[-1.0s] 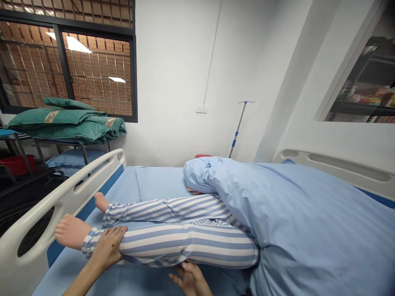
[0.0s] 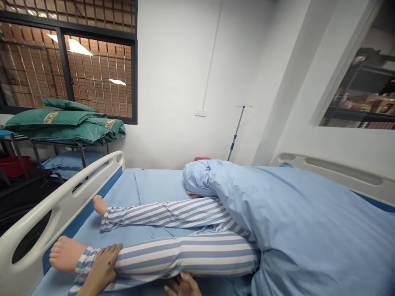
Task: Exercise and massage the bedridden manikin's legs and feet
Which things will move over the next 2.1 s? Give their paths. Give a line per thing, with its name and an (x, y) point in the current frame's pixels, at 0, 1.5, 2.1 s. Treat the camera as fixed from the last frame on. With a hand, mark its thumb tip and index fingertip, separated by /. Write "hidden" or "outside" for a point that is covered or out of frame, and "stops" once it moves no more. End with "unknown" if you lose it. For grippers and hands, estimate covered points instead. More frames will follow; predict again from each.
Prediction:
left hand: (108, 270)/(122, 247) (106, 260)/(118, 242) (100, 260)/(116, 244)

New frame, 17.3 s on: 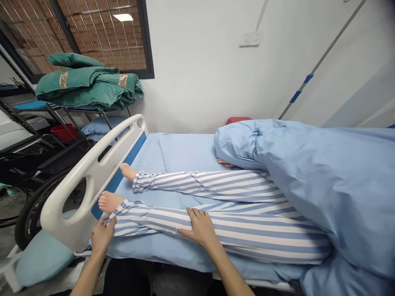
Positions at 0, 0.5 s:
left hand: (115, 217)/(110, 217) (147, 203)/(149, 205)

